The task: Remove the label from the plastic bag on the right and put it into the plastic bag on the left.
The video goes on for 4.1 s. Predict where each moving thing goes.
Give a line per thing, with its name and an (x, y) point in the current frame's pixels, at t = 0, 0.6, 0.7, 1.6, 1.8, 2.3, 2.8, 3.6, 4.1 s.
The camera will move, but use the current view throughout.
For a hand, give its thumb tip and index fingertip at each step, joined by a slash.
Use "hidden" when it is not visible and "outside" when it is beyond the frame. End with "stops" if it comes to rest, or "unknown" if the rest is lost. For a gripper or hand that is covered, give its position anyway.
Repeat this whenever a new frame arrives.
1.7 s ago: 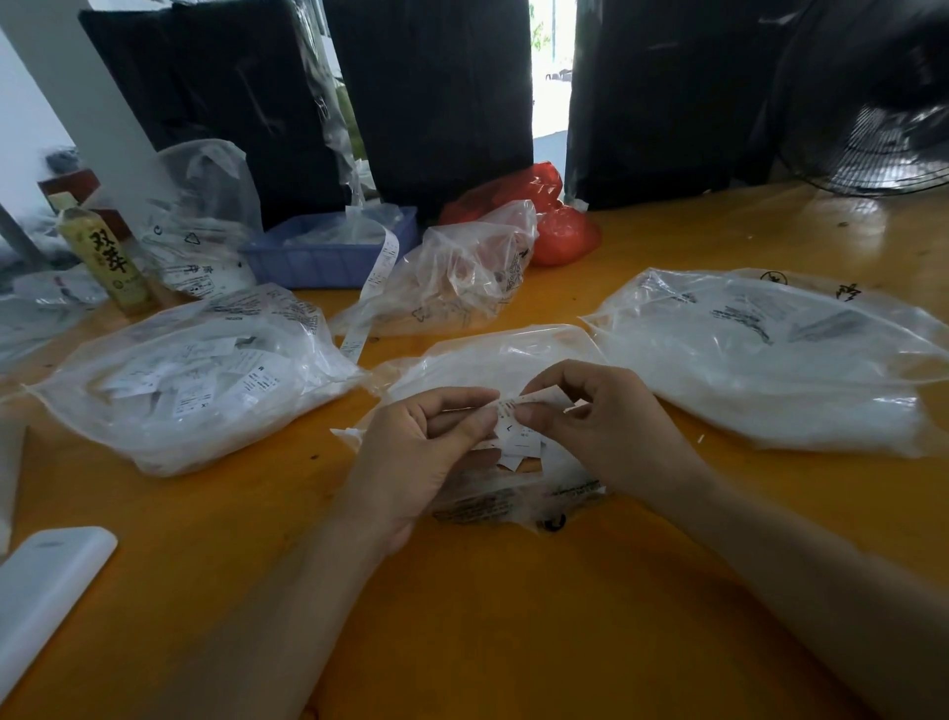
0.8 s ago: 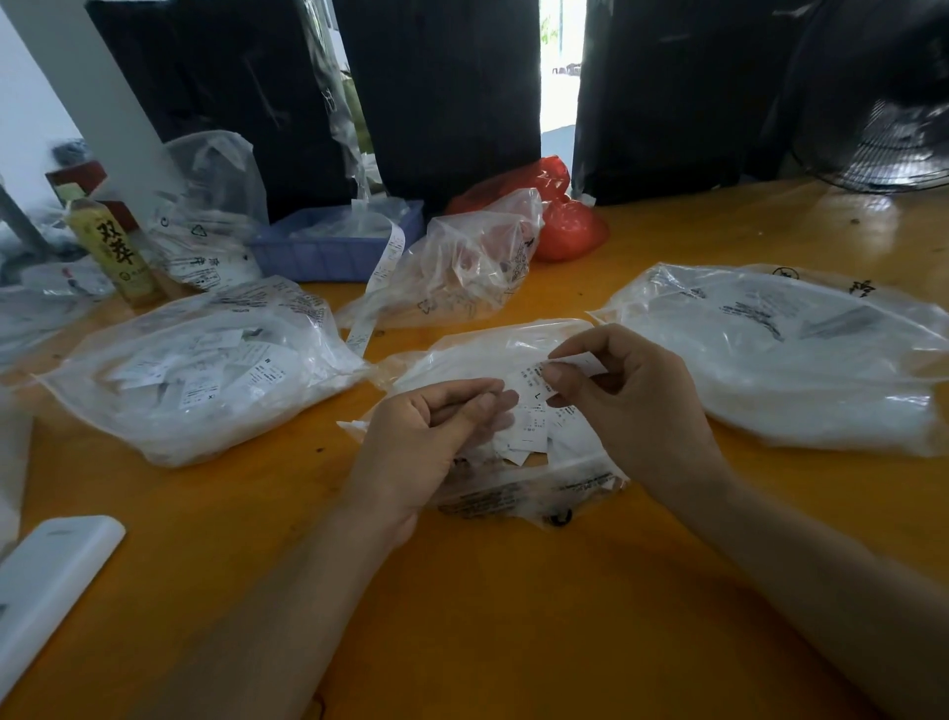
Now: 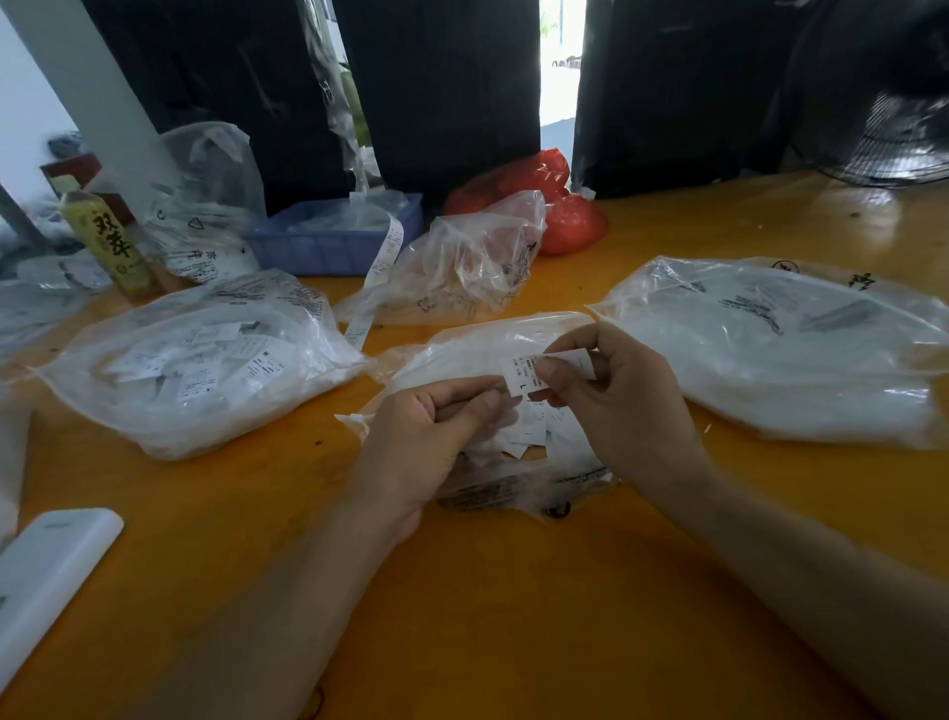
white printed label: (546, 371) (529, 400) (529, 394) (356, 310) (228, 350) (215, 361) (195, 378) stops
small clear plastic sleeve: (501, 410) (494, 419) (495, 420) (353, 313) (228, 353) (215, 363) (195, 378) stops
small clear plastic sleeve: hidden hidden hidden hidden hidden hidden hidden (576, 288) (500, 411)
left hand: (497, 392)/(503, 374) (495, 388)/(500, 370) (495, 388)/(501, 371) (332, 337)/(348, 309) (199, 373)/(206, 363) (239, 353)/(216, 357) (488, 373)/(497, 360) (497, 359)/(515, 345) (487, 378)/(483, 378)
right hand: (540, 360)/(548, 355) (517, 389)/(521, 384) (518, 383)/(523, 362) (548, 352)/(548, 339) (556, 349)/(548, 343) (677, 282)/(667, 269) (772, 347)/(740, 356) (617, 282)/(603, 305) (512, 401)/(521, 409)

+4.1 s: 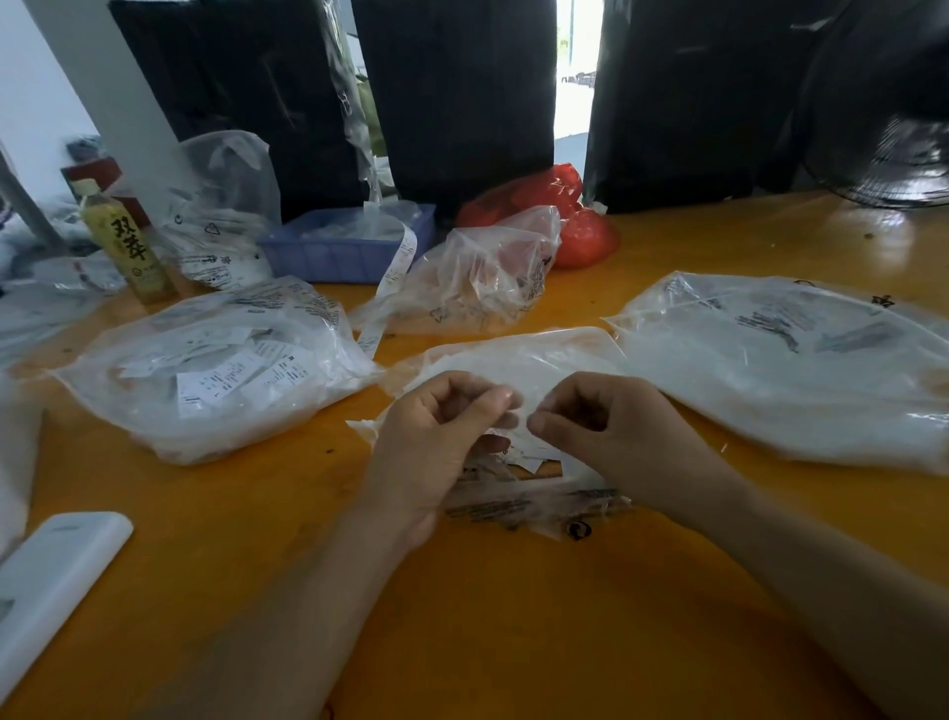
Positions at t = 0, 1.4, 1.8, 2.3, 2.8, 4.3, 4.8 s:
white printed label: hidden (567, 384) (562, 377) (574, 364) (568, 369) (512, 425) (519, 409)
small clear plastic sleeve: (517, 426) (509, 429) (500, 437) (501, 423) (505, 420) (507, 439) (513, 415)
left hand: (505, 392)/(500, 391) (503, 397)/(513, 390) (500, 398)/(500, 391) (505, 398)/(508, 387) (511, 404)/(517, 387) (521, 413)/(514, 384) (508, 414)/(500, 381)
right hand: (530, 416)/(538, 424) (553, 392)/(554, 365) (554, 384)/(588, 356) (582, 363)/(585, 332) (576, 369)/(580, 364) (524, 417)/(524, 400) (552, 376)/(561, 349)

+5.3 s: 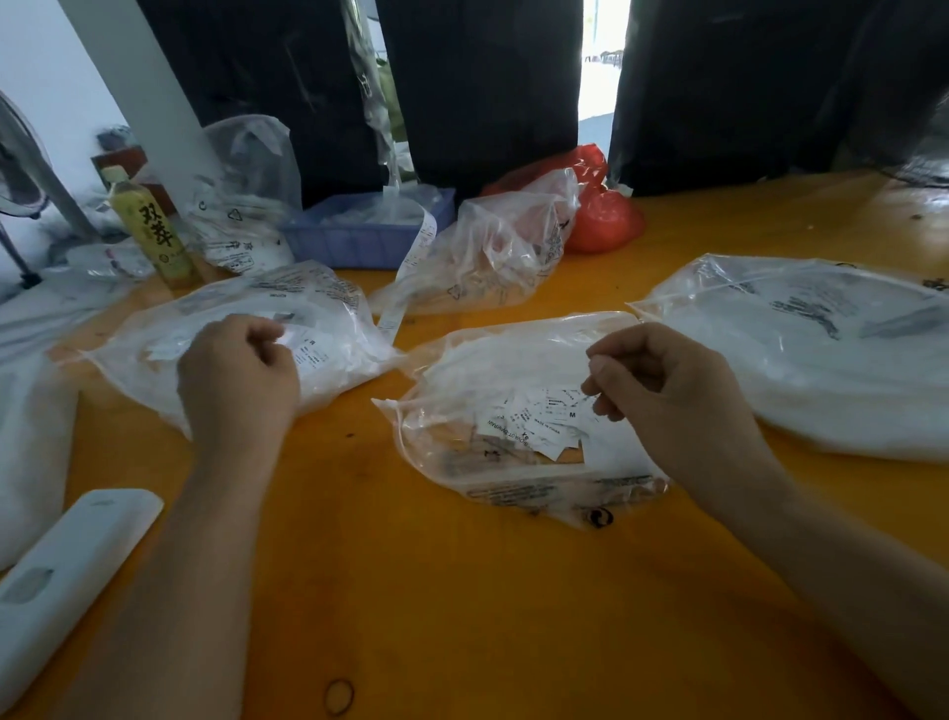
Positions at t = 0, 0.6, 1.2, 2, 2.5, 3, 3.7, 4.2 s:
small clear plastic sleeve: hidden hidden hidden hidden (595, 366) (557, 400) (539, 414) (536, 418)
left hand: (261, 342)/(270, 329) (248, 341)/(232, 362) (243, 341)/(223, 356) (322, 319)/(323, 322) (594, 388)/(565, 336) (546, 388)/(545, 384) (533, 387)/(526, 380) (526, 387)/(519, 372)
right hand: (597, 359)/(592, 356) (663, 308)/(655, 305) (758, 337)/(771, 347) (803, 297)/(781, 296) (624, 338)/(617, 328) (577, 374)/(572, 373) (556, 388)/(559, 402) (551, 394)/(557, 413)

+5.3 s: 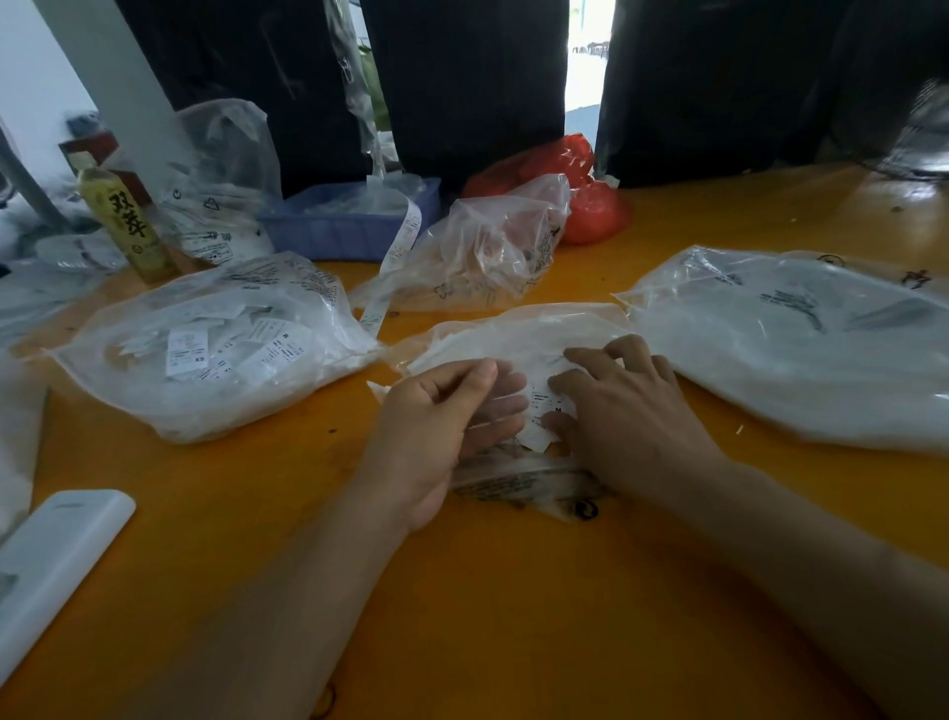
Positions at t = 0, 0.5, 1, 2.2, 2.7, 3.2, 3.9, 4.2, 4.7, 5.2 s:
white printed label: hidden (578, 356) (598, 343) (561, 371) (544, 393) (508, 415) (344, 317) (297, 334) (207, 367) (207, 367)
small clear plastic sleeve: (506, 405) (509, 403) (515, 409) (516, 406) (527, 409) (508, 415) (344, 317) (297, 334) (207, 367) (207, 367)
left hand: (487, 364)/(510, 364) (493, 369)/(517, 366) (514, 389)/(522, 372) (536, 405)/(530, 372) (526, 392)/(533, 367) (516, 384)/(525, 361) (309, 317)/(332, 299) (226, 372)/(219, 373) (341, 313)/(337, 318) (479, 359)/(484, 390)
right hand: (542, 411)/(552, 380) (584, 347)/(572, 341) (601, 344)/(603, 338) (566, 367)/(567, 352) (558, 373)/(542, 353) (539, 393)/(532, 383) (584, 353)/(577, 352) (573, 366)/(568, 368) (774, 298)/(761, 313) (803, 349)/(768, 344)

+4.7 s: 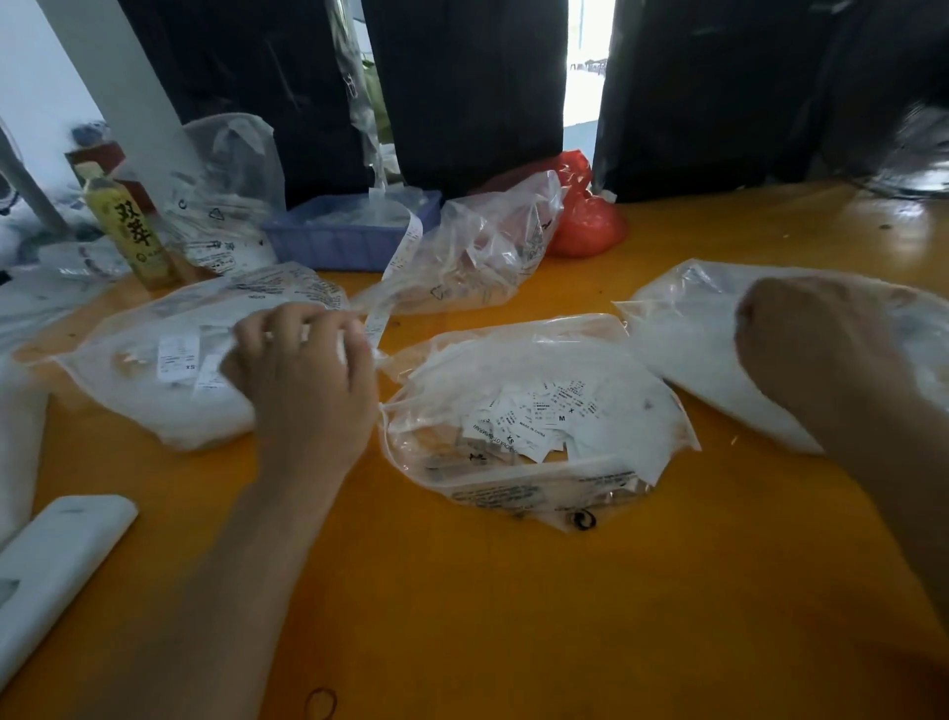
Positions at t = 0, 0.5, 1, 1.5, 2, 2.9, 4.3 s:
small clear plastic sleeve: hidden hidden hidden (533, 405) (531, 413) (491, 409) (502, 413)
left hand: (345, 323)/(340, 328) (479, 368)/(483, 399) (485, 368)/(492, 395) (521, 394)/(530, 391) (531, 405)/(530, 398) (485, 380)/(500, 370) (501, 395)/(515, 379)
right hand: (765, 313)/(752, 327) (793, 362)/(760, 356) (710, 284)/(719, 294) (553, 371)/(539, 417) (540, 387)/(550, 407) (546, 408)/(550, 384) (576, 365)/(571, 365)

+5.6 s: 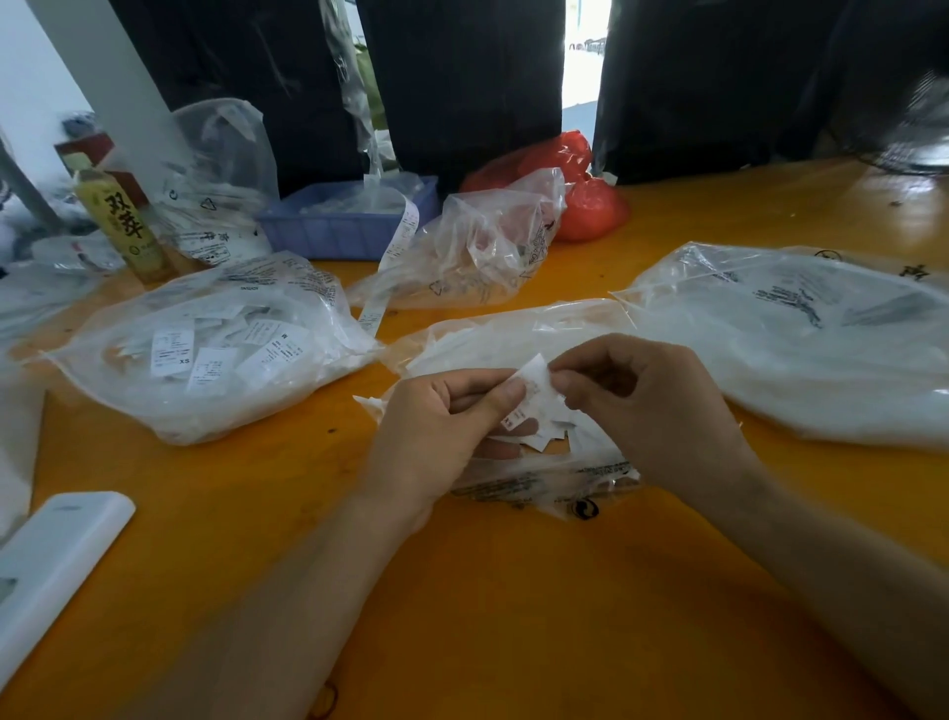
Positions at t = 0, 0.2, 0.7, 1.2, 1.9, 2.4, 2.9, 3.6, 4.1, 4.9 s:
white printed label: (525, 392) (511, 410) (446, 347) (196, 336) (200, 347) (204, 356) stops
small clear plastic sleeve: (512, 414) (508, 419) (446, 347) (196, 336) (200, 347) (204, 356) stops
small clear plastic sleeve: hidden hidden hidden hidden hidden hidden (548, 385) (540, 393) (518, 413) (501, 405)
left hand: (522, 385)/(525, 367) (521, 379)/(525, 368) (435, 345)/(450, 311) (231, 347)/(234, 369) (246, 330)/(217, 333) (428, 332)/(448, 340) (549, 376)/(535, 349) (518, 390)/(516, 374) (513, 392)/(515, 380) (492, 381)/(504, 365)
right hand: (557, 376)/(552, 368) (537, 390)/(532, 380) (578, 356)/(570, 353) (613, 321)/(602, 328) (811, 319)/(785, 327) (808, 312)/(798, 336) (564, 353)/(566, 364) (574, 360)/(573, 373) (559, 367)/(561, 380) (547, 410)/(540, 386)

